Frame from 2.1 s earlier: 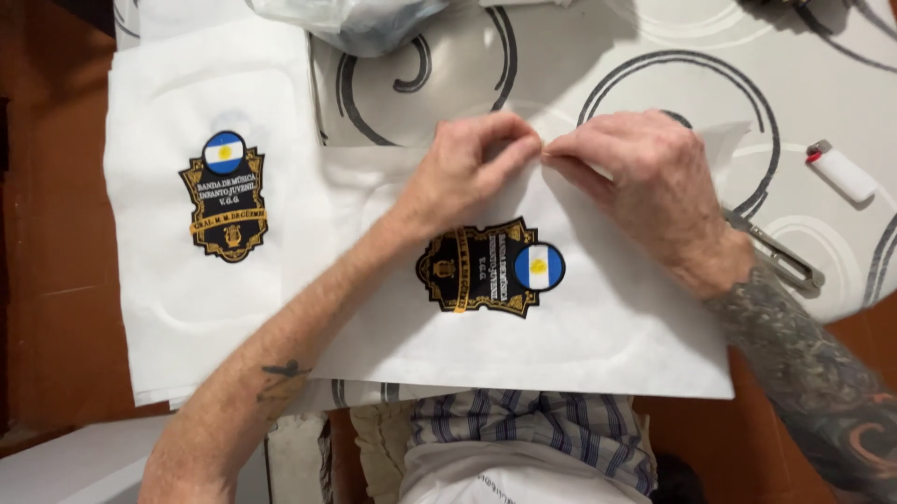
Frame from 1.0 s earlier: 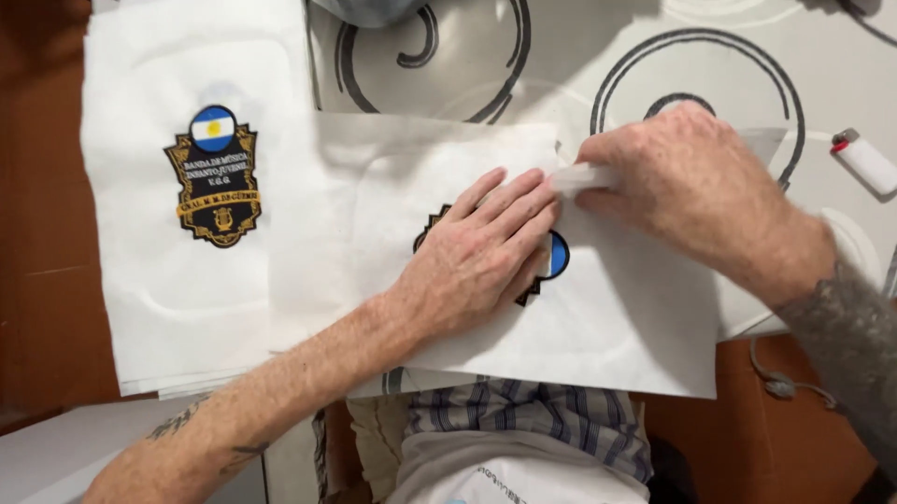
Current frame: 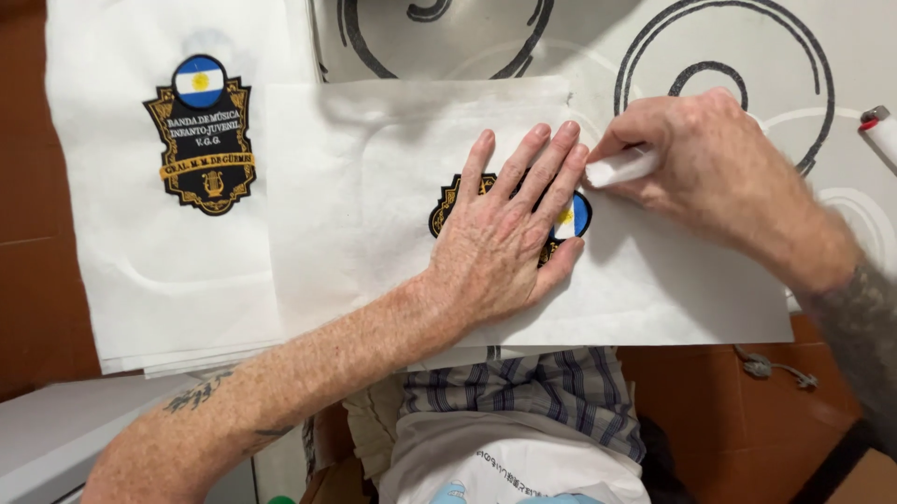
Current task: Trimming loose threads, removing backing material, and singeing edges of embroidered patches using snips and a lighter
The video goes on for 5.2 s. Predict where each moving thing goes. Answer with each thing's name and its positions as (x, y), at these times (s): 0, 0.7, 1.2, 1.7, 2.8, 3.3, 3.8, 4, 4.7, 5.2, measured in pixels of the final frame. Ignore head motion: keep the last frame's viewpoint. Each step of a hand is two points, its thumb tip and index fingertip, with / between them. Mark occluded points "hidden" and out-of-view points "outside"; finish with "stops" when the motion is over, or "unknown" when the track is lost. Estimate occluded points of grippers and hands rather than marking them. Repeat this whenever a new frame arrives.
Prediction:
black and gold embroidered patch: (507, 218) (508, 212) (512, 219) (524, 220) (541, 244) (550, 233) (549, 266) (549, 261) (551, 252) (555, 220)
white backing sheet: (512, 224) (513, 225) (506, 231) (479, 233) (497, 296) (506, 300) (539, 347) (540, 342) (538, 337) (542, 311)
left hand: (582, 245)/(584, 149) (585, 256)/(592, 171) (583, 279)/(586, 195) (587, 287)/(598, 192) (549, 325)/(546, 316) (573, 320)/(602, 238) (575, 300)/(585, 224) (566, 286)/(595, 235) (560, 287)/(585, 252) (557, 312)/(589, 279)
right hand: (603, 191)/(604, 169) (626, 216)/(610, 169) (619, 245)/(627, 187) (620, 314)/(611, 267) (652, 251)/(627, 236) (632, 284)/(621, 249) (638, 288)/(630, 243) (644, 281)/(621, 230) (650, 294)/(620, 231) (624, 282)/(618, 243)

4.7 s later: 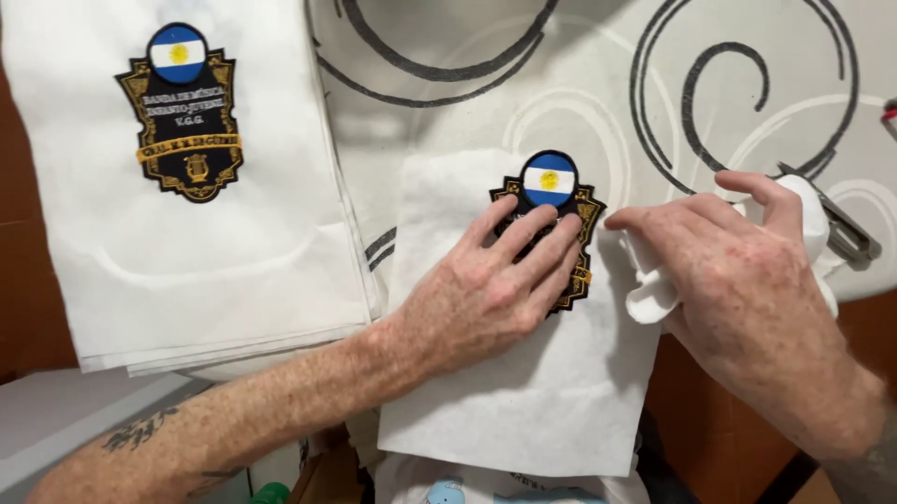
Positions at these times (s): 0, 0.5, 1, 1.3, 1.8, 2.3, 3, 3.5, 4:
black and gold embroidered patch: (545, 235) (550, 201) (555, 206) (553, 202) (551, 203) (557, 200) (532, 207) (529, 199) (523, 218)
white backing sheet: (530, 325) (535, 298) (539, 306) (540, 303) (538, 304) (544, 302) (558, 313) (574, 312) (614, 318)
left hand: (554, 272)/(581, 236) (551, 298)/(584, 264) (558, 287)/(589, 251) (560, 291)/(592, 249) (559, 290)/(591, 248) (564, 294)/(592, 252) (581, 307)/(603, 250) (563, 284)/(593, 239) (582, 308)/(605, 222)
right hand: (646, 279)/(618, 213) (620, 267)/(615, 226) (619, 250)/(608, 230) (605, 255)/(619, 223) (628, 263)/(623, 225) (616, 272)/(615, 237) (612, 272)/(626, 252) (647, 261)/(640, 223) (613, 259)/(624, 226)

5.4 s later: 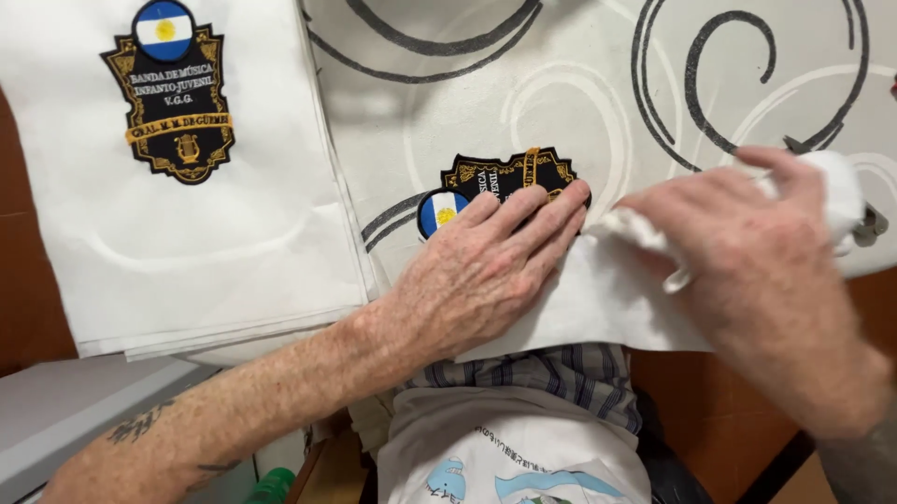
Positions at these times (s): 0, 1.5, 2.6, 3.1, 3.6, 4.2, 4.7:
black and gold embroidered patch: (505, 200) (506, 229) (544, 230) (548, 229) (545, 235) (548, 234) (552, 230)
white backing sheet: (617, 287) (627, 217) (647, 141) (637, 150) (621, 146) (634, 157) (637, 145)
left hand: (555, 271)/(581, 208) (511, 326)/(535, 235) (548, 323)/(554, 310) (551, 326)/(564, 313) (568, 330)/(574, 313) (563, 324)/(558, 328) (571, 315)/(582, 307)
right hand: (612, 272)/(620, 228) (612, 133)/(649, 3) (597, 319)/(575, 304) (590, 322)/(586, 316) (581, 329)/(590, 316) (601, 317)/(604, 301) (599, 316)/(601, 299)

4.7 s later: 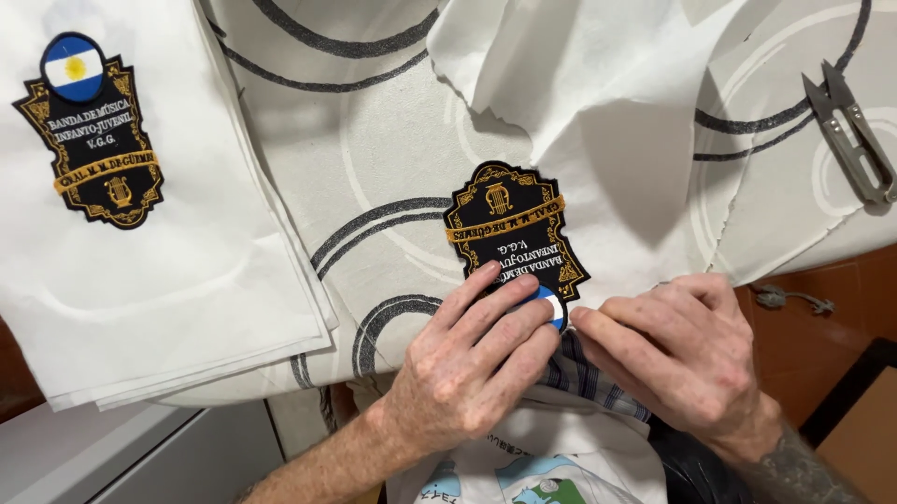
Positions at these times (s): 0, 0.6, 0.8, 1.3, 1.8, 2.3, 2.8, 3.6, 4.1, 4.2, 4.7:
black and gold embroidered patch: (513, 246) (518, 240) (517, 242) (519, 248) (525, 244) (524, 255) (523, 265) stops
white backing sheet: (603, 140) (619, 137) (620, 137) (619, 137) (634, 129) (661, 150) (668, 152) (654, 149) stops
left hand: (537, 344)/(554, 328) (543, 335)/(557, 318) (545, 334)/(562, 307) (550, 351)/(558, 331) (569, 325)/(575, 304) (561, 338)/(575, 309) (553, 346)/(564, 327) (553, 335)/(550, 322) (543, 333)/(557, 313) (545, 331)/(557, 311) (547, 338)/(555, 320)
right hand: (578, 332)/(579, 314) (583, 316)/(584, 293) (588, 315)/(585, 293) (603, 306)/(603, 283) (597, 312)/(604, 277) (592, 349)/(598, 295) (599, 321)/(593, 304) (611, 287)/(582, 270) (604, 289)/(585, 259) (606, 286)/(579, 268) (591, 278)/(587, 269)

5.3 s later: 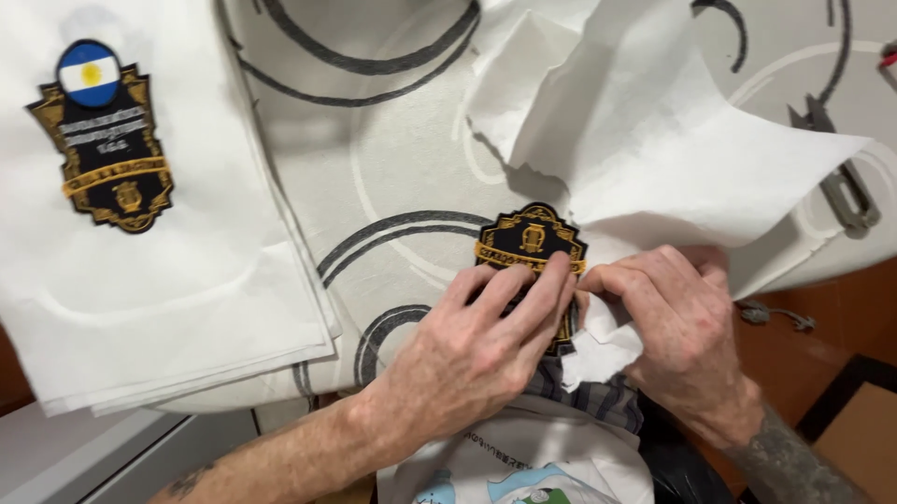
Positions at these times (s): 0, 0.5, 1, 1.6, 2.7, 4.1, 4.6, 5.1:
black and gold embroidered patch: (527, 277) (528, 280) (528, 285) (528, 283) (530, 299) (538, 298) (633, 266) (592, 168)
white backing sheet: (652, 168) (647, 162) (648, 167) (618, 150) outside hidden hidden hidden
white lighter with red button: (890, 67) (890, 67) (890, 67) (890, 67) (890, 67) (890, 67) (893, 72) (786, 226)
left hand: (546, 317)/(570, 275) (554, 306)/(573, 270) (561, 316)/(579, 264) (562, 315)/(579, 271) (563, 329)/(586, 279) (551, 338)/(477, 248) (612, 266)/(606, 200) (585, 200)/(562, 95)
right hand: (585, 291)/(592, 283) (602, 298)/(603, 265) (615, 284)/(600, 257) (639, 267)/(621, 223) outside outside outside (850, 260)/(735, 234)

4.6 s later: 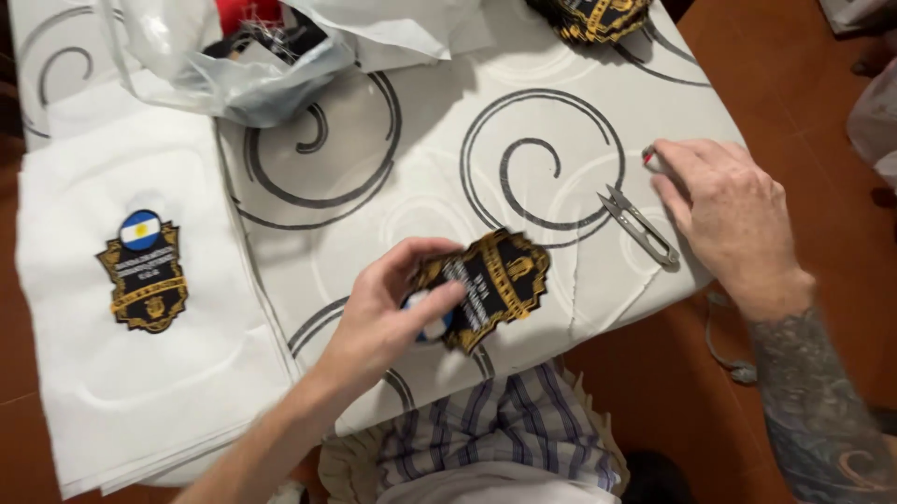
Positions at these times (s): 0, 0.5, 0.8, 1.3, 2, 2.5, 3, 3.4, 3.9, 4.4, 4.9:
black and gold embroidered patch: (481, 290) (443, 235) (440, 242) (442, 245) (444, 244) (446, 244) (447, 244) (448, 244) (451, 246) (440, 239) (428, 228)
white lighter with red button: (656, 158) (609, 261) (600, 265) (594, 280) (566, 285) (536, 291) (547, 283) (546, 280) (576, 303) (550, 315) (564, 281)
left hand: (460, 288)/(461, 253) (440, 253)/(420, 198) (433, 259)/(409, 201) (436, 264)/(415, 207) (437, 266)/(416, 208) (441, 265)/(420, 208) (442, 264)/(422, 211) (444, 262)/(421, 211) (446, 266)/(425, 211) (446, 270)/(445, 251) (431, 252)/(424, 236)
right hand: (654, 183)/(656, 146) (594, 264)/(560, 266) (563, 258)/(593, 260) (561, 276)/(590, 284) (527, 290)/(560, 296) (502, 296)/(530, 302) (515, 284)/(544, 295) (515, 280)/(545, 291) (511, 273)/(519, 268) (499, 281)/(501, 290) (515, 278)/(514, 249)

